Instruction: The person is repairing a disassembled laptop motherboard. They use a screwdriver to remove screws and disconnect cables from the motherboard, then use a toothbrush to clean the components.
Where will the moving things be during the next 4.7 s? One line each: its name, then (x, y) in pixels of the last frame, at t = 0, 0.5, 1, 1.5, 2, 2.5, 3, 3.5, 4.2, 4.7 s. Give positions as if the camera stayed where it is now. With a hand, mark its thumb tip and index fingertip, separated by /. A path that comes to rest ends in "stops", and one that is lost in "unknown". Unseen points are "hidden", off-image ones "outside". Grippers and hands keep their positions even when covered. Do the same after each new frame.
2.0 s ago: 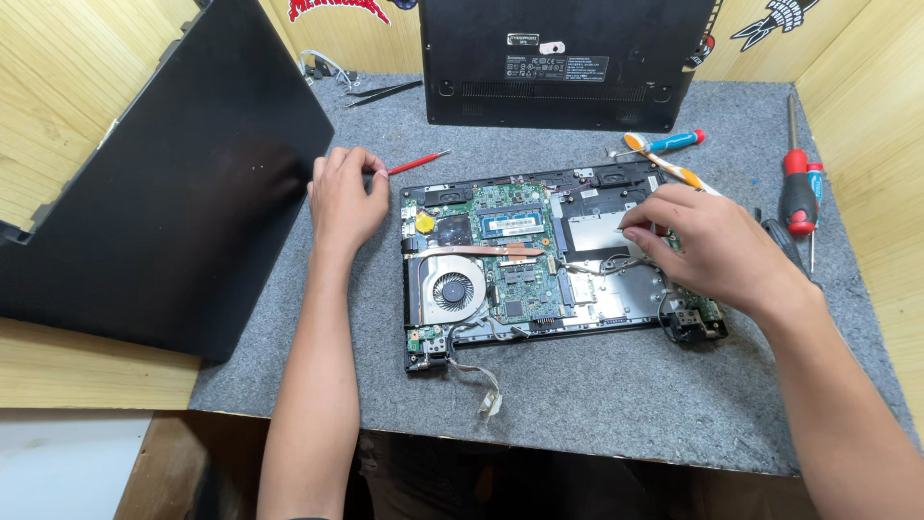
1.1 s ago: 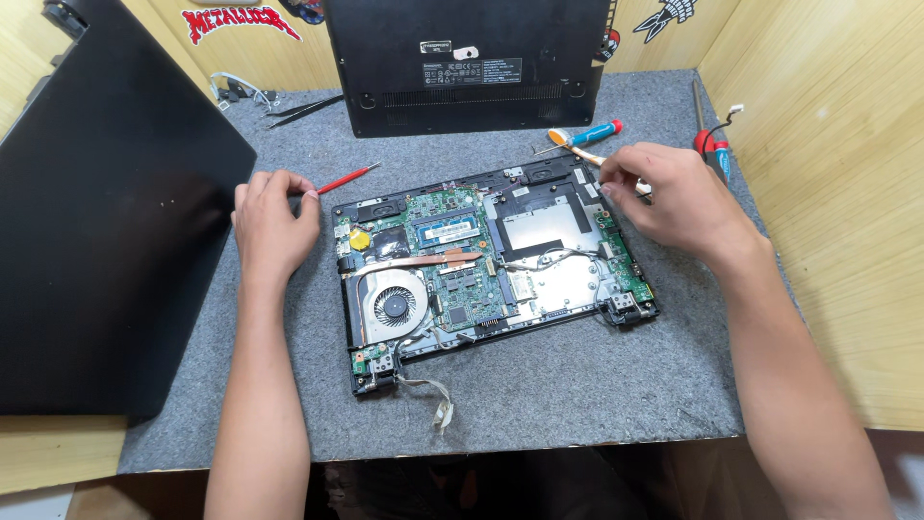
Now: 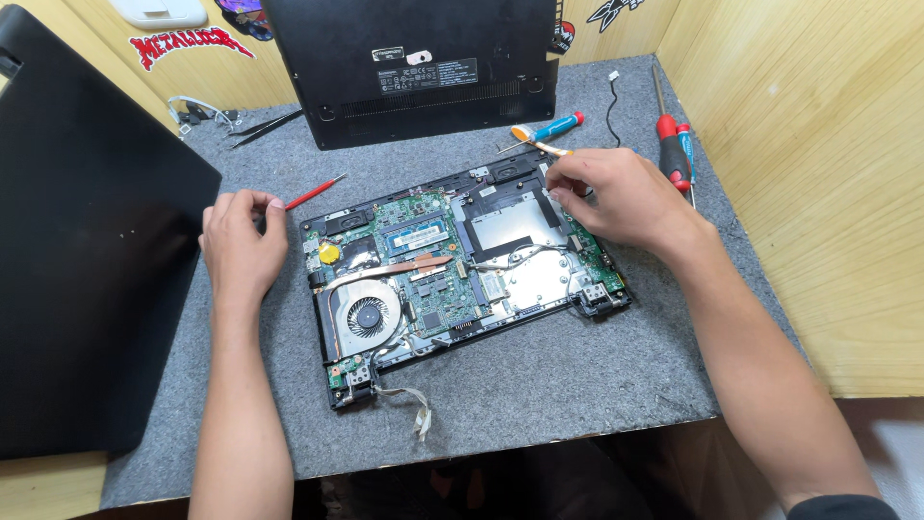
thin black cable with white connectors: (611, 113) (607, 112) (602, 112) (591, 118) (572, 131) (487, 214) (495, 236) (508, 233) stops
left hand: (277, 205)/(275, 211) (272, 205)/(269, 223) (273, 209)/(271, 222) (272, 209)/(271, 225) (272, 209)/(272, 224) (275, 209)/(271, 222) (280, 207)/(275, 219) (284, 206)/(280, 218) (298, 216)/(289, 224) (317, 225)/(295, 223)
right hand: (557, 192)/(558, 190) (561, 194)/(555, 190) (559, 195)/(554, 193) (553, 203)/(546, 197) (538, 216)/(533, 210) (487, 303)/(500, 300) (488, 312)/(510, 316) (489, 316)/(509, 318) (488, 314)/(497, 318) (483, 313)/(485, 315)

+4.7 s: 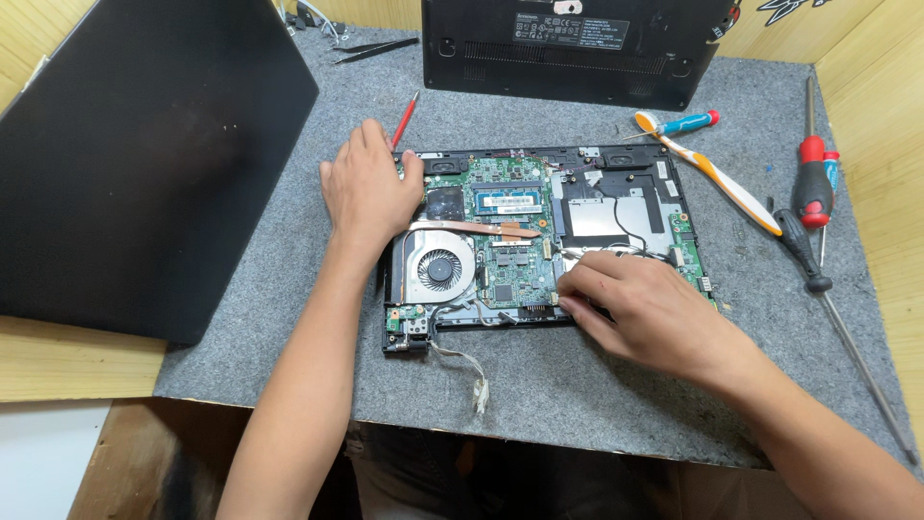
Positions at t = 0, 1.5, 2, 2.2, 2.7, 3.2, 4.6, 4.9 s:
thin black cable with white connectors: (618, 221) (627, 224) (629, 225) (609, 226) (621, 231) (661, 241) (599, 237) (615, 265)
right hand: (566, 299)/(566, 301) (572, 298)/(574, 298) (568, 305)/(562, 295) (571, 302)/(574, 301) (576, 306)/(566, 299) (605, 323)/(558, 301) (617, 245)/(609, 237) (569, 219)/(561, 200)

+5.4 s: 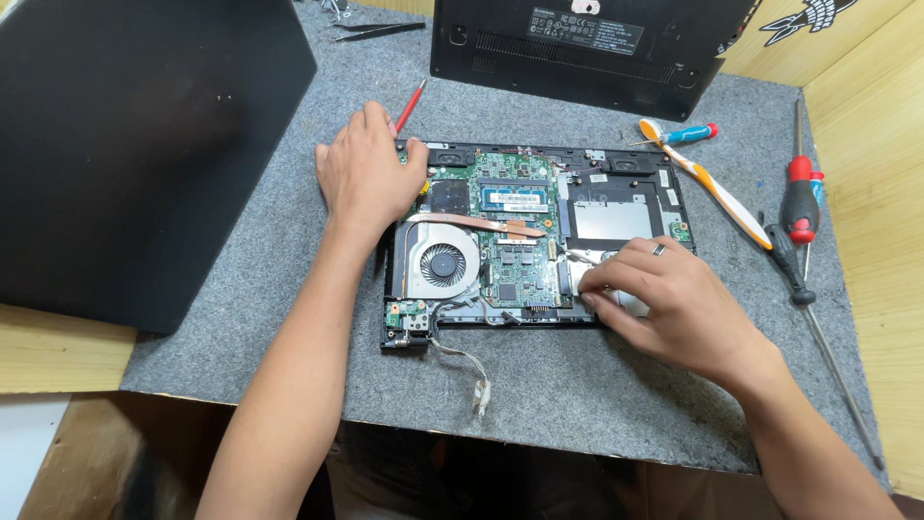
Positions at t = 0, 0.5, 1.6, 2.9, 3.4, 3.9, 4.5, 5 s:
thin black cable with white connectors: (659, 325) (697, 392) (662, 393) (649, 390) (645, 391) stops
right hand: (588, 294)/(583, 293) (642, 272)/(642, 267) (573, 305)/(570, 299) (575, 315)/(571, 307) (573, 304)/(577, 304) (574, 304)/(578, 301) (571, 305)/(575, 296) (571, 305)/(570, 297)

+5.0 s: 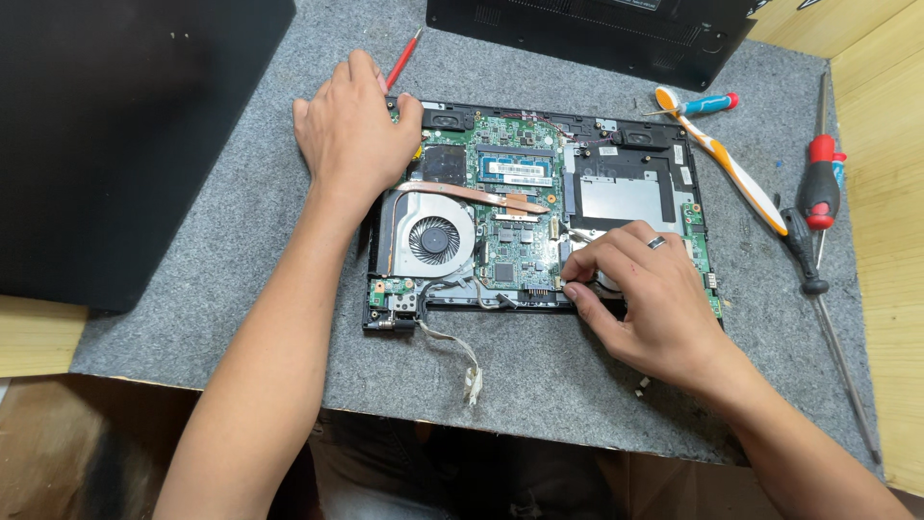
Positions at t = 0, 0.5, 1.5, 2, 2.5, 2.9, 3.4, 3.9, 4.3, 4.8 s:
thin black cable with white connectors: (642, 384) (647, 381) (672, 378) (670, 363) (667, 355) (665, 353) (636, 363) (677, 356) (671, 323) (671, 323)
left hand: (403, 98)/(376, 93) (403, 96)/(376, 93) (410, 96)/(382, 90) (558, 275)/(553, 183) (571, 275)/(542, 165) (586, 265)/(548, 160) (542, 248)/(544, 157) (545, 255)/(550, 165) (544, 243)/(548, 160) (545, 142)/(551, 138)
right hand: (571, 287)/(571, 280) (566, 291)/(568, 287) (586, 296)/(574, 296) (596, 294)/(574, 290) (605, 281)/(585, 287) (600, 295)/(582, 286) (607, 307)/(587, 296) (601, 284)/(565, 279) (592, 267)/(578, 260) (708, 130)/(698, 96)

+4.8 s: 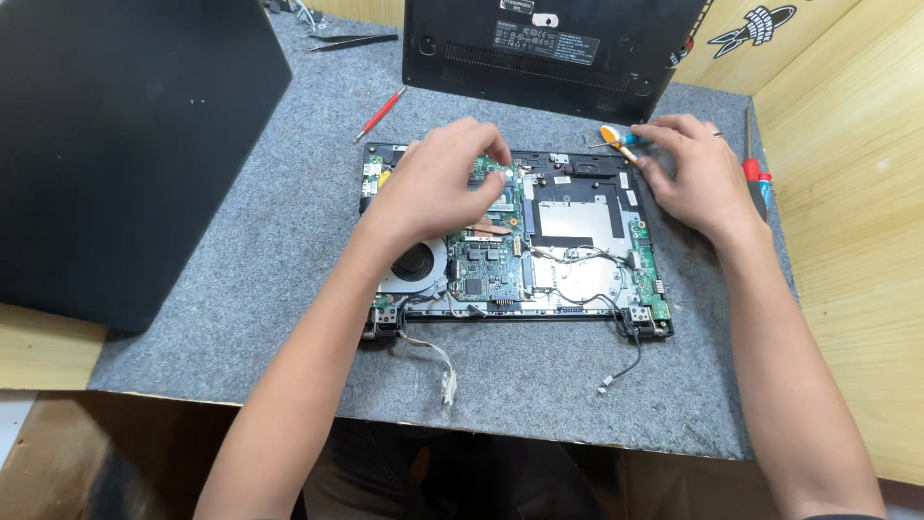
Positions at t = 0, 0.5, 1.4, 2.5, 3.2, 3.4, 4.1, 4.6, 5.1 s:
small teal screwdriver with red cap: (634, 139) (649, 211) (637, 220) (602, 238) stops
left hand: (497, 175)/(503, 172) (520, 214)/(519, 210) (518, 280)/(525, 289) (510, 289)/(528, 295) (505, 295)/(517, 301) stops
right hand: (644, 160)/(633, 132) (635, 213)/(616, 199) (632, 218)/(631, 213) (582, 237)/(600, 236) (580, 240)/(607, 241) (587, 230)/(616, 236) (577, 240)/(611, 244) stops

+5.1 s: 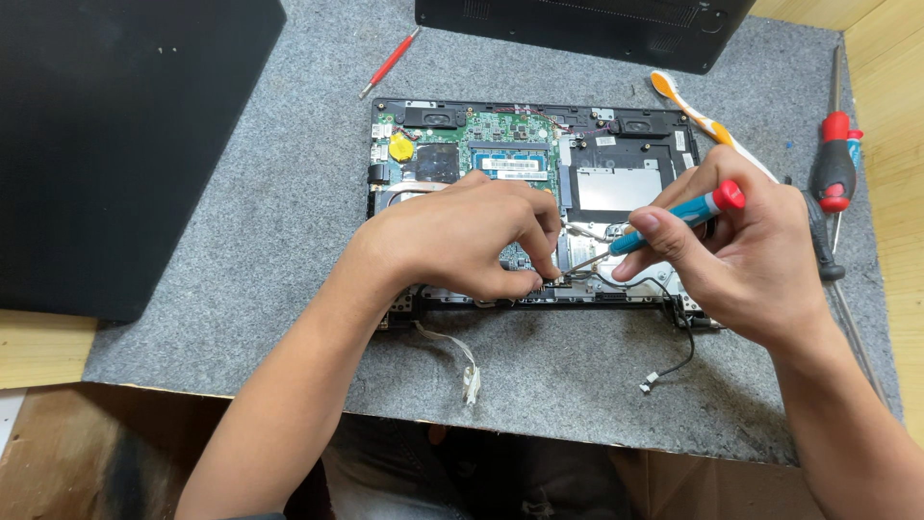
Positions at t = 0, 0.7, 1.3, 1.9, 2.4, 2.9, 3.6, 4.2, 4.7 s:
thin black cable with white connectors: (676, 309) (676, 309) (676, 309) (676, 309) (676, 309) (676, 309) (672, 369) (661, 381) (639, 386)
small teal screwdriver with red cap: (667, 222) (661, 236) (674, 264) (678, 224) (677, 225) (688, 244) (616, 298) (614, 306) (606, 306)
left hand: (529, 282)/(549, 288) (531, 281)/(551, 284) (520, 259)/(554, 278) (531, 270)/(545, 282) (527, 273)/(549, 281) (523, 264)/(541, 277) (542, 220)/(539, 229) (542, 227)/(539, 231) (542, 228)/(538, 230)
right hand: (637, 216)/(679, 223) (630, 218)/(661, 236) (637, 256)/(679, 279) (666, 197)/(693, 224) (664, 200)/(693, 225) (668, 223)/(696, 250) (565, 285)/(566, 271) (599, 289)/(571, 280) (599, 284)/(569, 280)

